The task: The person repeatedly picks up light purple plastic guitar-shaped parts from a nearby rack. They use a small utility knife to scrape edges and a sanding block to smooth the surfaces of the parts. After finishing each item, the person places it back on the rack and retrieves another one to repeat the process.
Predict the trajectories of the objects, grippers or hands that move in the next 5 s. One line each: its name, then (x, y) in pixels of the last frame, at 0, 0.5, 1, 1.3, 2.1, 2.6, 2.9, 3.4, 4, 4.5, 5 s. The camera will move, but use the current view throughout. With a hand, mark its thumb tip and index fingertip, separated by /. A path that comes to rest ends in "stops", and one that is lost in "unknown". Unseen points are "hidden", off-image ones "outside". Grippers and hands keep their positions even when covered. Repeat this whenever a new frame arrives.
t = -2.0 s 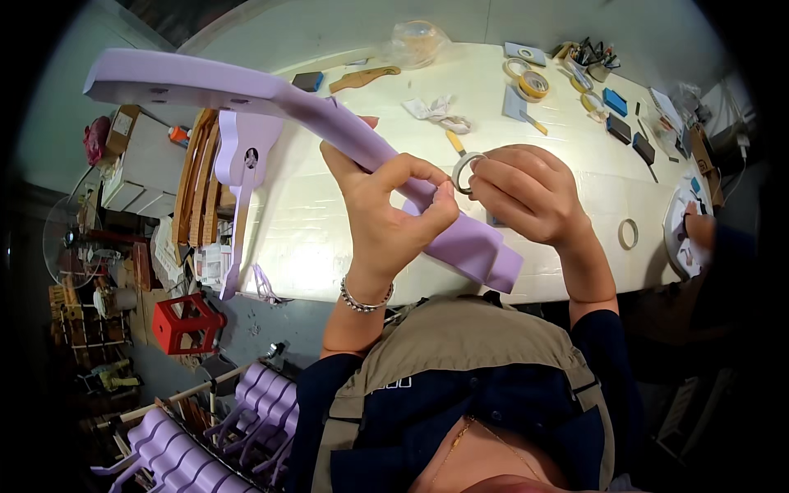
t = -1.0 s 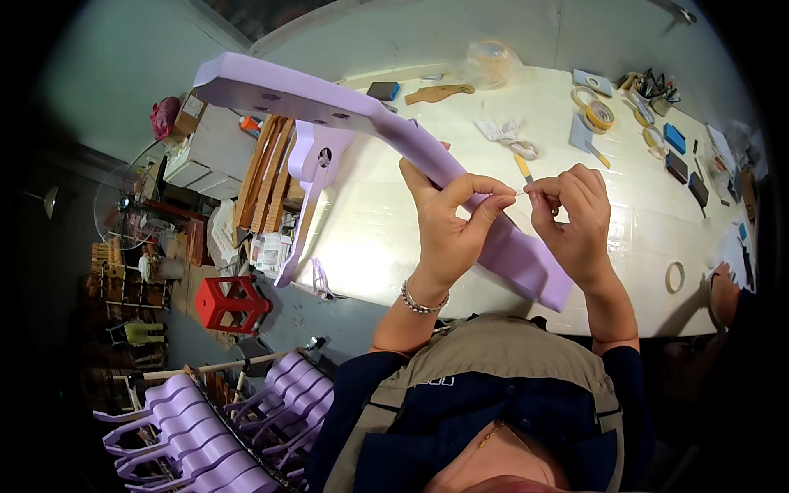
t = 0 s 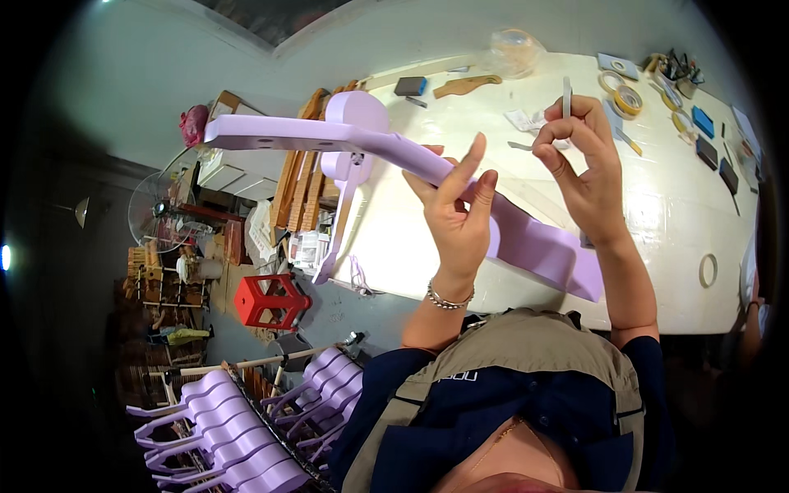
light purple ukulele: (481, 203) (476, 210) (486, 206) (467, 205) (385, 219) (366, 183) (362, 183) stops
small thin tape roll: (567, 104) (350, 65) (411, 33) (556, 117) (613, 171) (608, 177) (605, 173) (596, 162) hidden hidden hidden
left hand: (496, 176)/(481, 141) (487, 186)/(485, 162) (485, 168)/(488, 142) (435, 148)/(387, 119) (349, 250)/(360, 241) (347, 218)/(354, 206) (346, 218)/(351, 209) (340, 215)/(353, 202) (326, 457)/(326, 450) outside outside
right hand: (531, 150)/(541, 144) (388, 152)/(394, 126) (414, 59)/(415, 39) (592, 151)/(592, 134) (622, 178)/(619, 164) (623, 185)/(622, 170) (621, 181)/(619, 166) (613, 169)/(608, 154) (523, 167)/(521, 161) (437, 252)/(434, 248) (448, 317)/(448, 315)

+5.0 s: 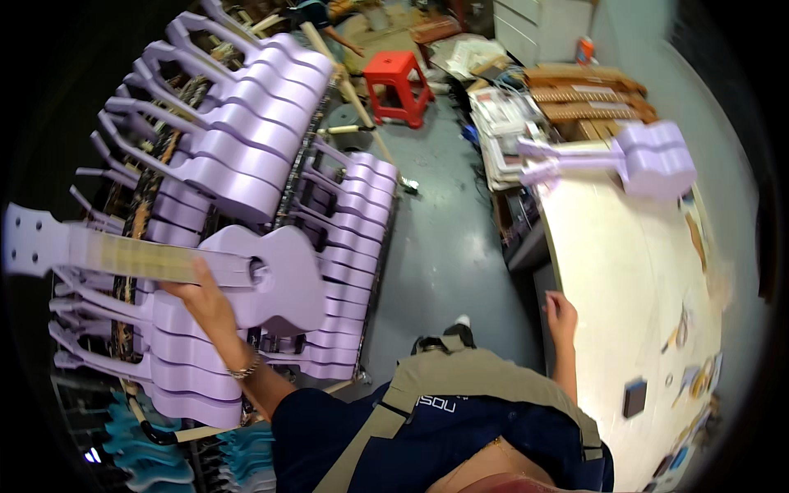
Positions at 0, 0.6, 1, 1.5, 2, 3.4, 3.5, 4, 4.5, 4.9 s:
light purple ukulele: (210, 271) (590, 302) (616, 277) (637, 254) (639, 277) (619, 286) (619, 281) (575, 271) (563, 301) (578, 273)
left hand: (195, 259)/(160, 261) (608, 292)/(592, 240) (634, 257)/(621, 213) (622, 208)/(618, 193) (651, 239)/(652, 232) (663, 297)/(657, 240) (649, 268)/(639, 225) (535, 210)/(549, 221) (532, 263)/(539, 267) (524, 222)/(532, 224)
right hand: (550, 298)/(548, 296) (623, 386)/(612, 359) (624, 384)/(615, 354) (639, 386)/(631, 351) (623, 405)/(620, 371) (592, 377)/(610, 372) (597, 378)/(618, 373) (590, 373)/(630, 358) (589, 375)/(634, 335) (625, 385)/(630, 349)

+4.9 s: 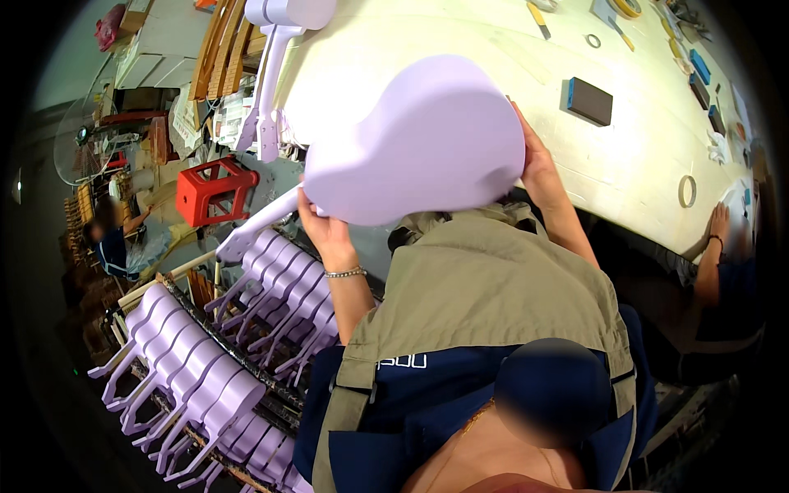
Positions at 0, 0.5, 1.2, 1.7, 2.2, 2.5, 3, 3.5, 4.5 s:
light purple ukulele: (351, 166) (361, 173) (457, 113) (386, 88) (375, 110) (382, 111) (412, 115) (430, 119) (421, 124)
left hand: (298, 188)/(306, 175) (303, 148)/(284, 138) (467, 102)/(442, 50) (322, 64)/(333, 49) (303, 109)/(321, 99) (306, 110)/(325, 96) (353, 105)/(360, 84) (370, 102)/(375, 73) (369, 116)/(387, 87)
right hand: (539, 159)/(506, 106) (507, 172)/(541, 110) (503, 185)/(554, 96) (543, 155)/(564, 127) (592, 162)/(548, 125) (593, 157)/(552, 122) (596, 164)/(559, 131) (576, 173)/(566, 149) (567, 188)/(577, 159)

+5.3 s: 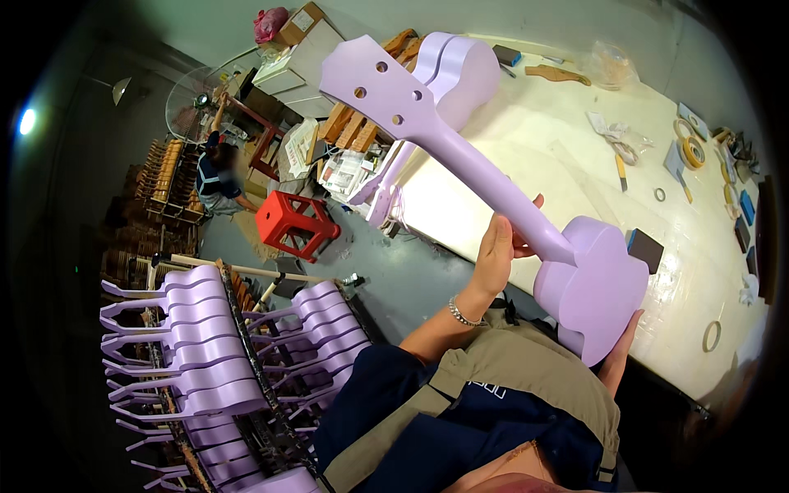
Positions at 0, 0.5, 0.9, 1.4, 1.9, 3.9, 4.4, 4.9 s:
light purple ukulele: (549, 244) (545, 241) (526, 245) (447, 190) (473, 202) (549, 210) (586, 165) (599, 195)
long thin strip of purple-painted masking tape: hidden hidden hidden hidden hidden hidden (495, 247) (428, 211)
left hand: (500, 215)/(502, 182) (498, 205)/(516, 184) (510, 209)/(511, 193) (474, 168)/(456, 154) (504, 187)/(480, 140) (512, 120)/(501, 123) (401, 287)/(408, 286) (294, 234)/(303, 230)
right hand: (612, 315)/(618, 294) (610, 308)/(606, 295) (584, 307)/(569, 308) (606, 289)/(566, 292) (588, 270)/(585, 255) (557, 170)/(552, 140) (589, 116)/(588, 103) (619, 184)/(580, 138)

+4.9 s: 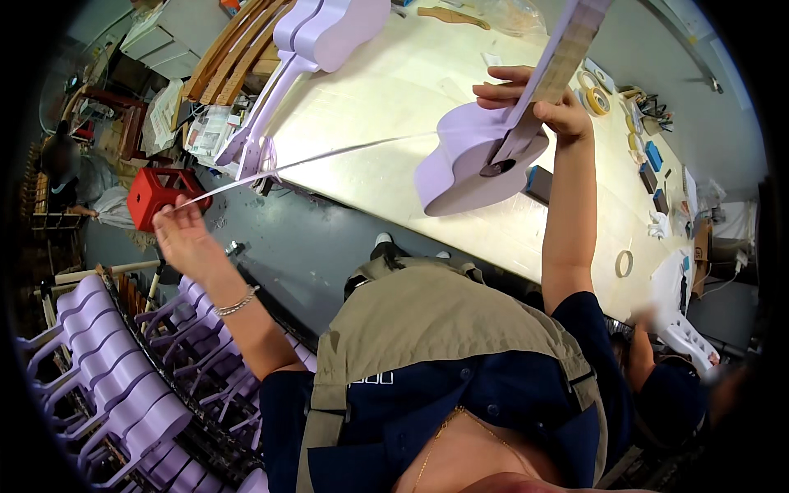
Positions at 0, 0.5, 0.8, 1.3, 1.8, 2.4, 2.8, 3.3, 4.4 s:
light purple ukulele: (512, 129) (514, 137) (507, 125) (502, 150) (470, 211) (457, 203) (453, 193) stops
yellow-handled utility knife: (514, 107) (514, 107) (514, 107) (514, 107) (514, 107) (514, 107) (506, 109) (491, 146) (503, 155)
long thin strip of purple-painted masking tape: (302, 161) (286, 165) (278, 166) (269, 168) (271, 157) stops
left hand: (155, 221)/(164, 213) (62, 340)/(62, 335) (252, 295)/(249, 295) (278, 152)/(276, 151) (333, 147)/(324, 122) (434, 161)/(446, 167) (425, 152)/(444, 161) (456, 172)/(436, 163) (447, 164)/(437, 160)
right hand: (540, 118)/(488, 70) (570, 126)/(520, 89) (538, 110)/(542, 64) (510, 130)/(535, 97) (451, 194)/(450, 175) (527, 122)/(528, 114) (512, 115)/(508, 107) (490, 156)/(489, 157) (489, 187)/(482, 179)

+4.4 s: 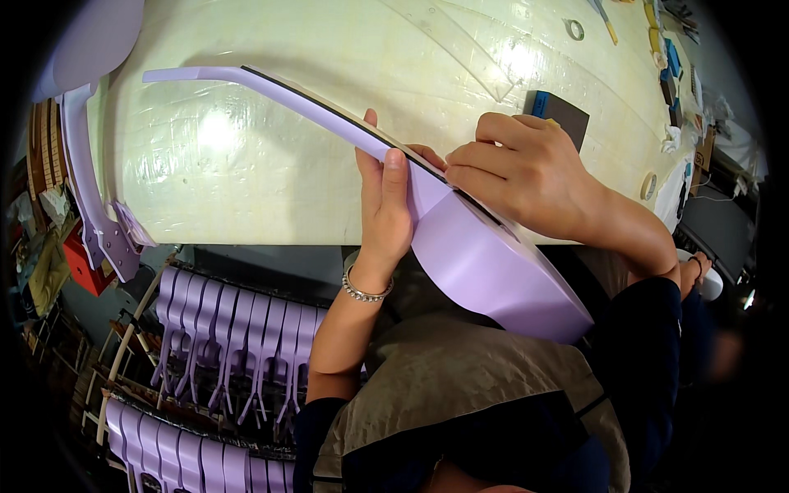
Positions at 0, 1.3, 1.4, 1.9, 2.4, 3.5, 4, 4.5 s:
yellow-handled utility knife: (524, 138) (428, 52) (402, 41) (356, 67) (427, 127) (519, 38) (508, 3) (508, 3)
black and blue sanding block: (561, 118) (561, 118) (561, 118) (561, 118) (561, 118) (561, 118) (547, 110) (498, 173)
left hand: (394, 148)/(370, 115) (452, 185)/(375, 114) (452, 184)/(375, 113) (387, 170)/(376, 114) (362, 178)/(374, 114) (427, 178)/(370, 113) (412, 153)/(369, 118) (380, 148)/(378, 112)
right hand: (487, 185)/(473, 173) (431, 84)/(419, 91) (409, 82)/(400, 83) (359, 98)/(351, 94) (422, 141)/(411, 138) (494, 65)/(486, 60) (536, 146)/(546, 64) (488, 179)/(472, 134)

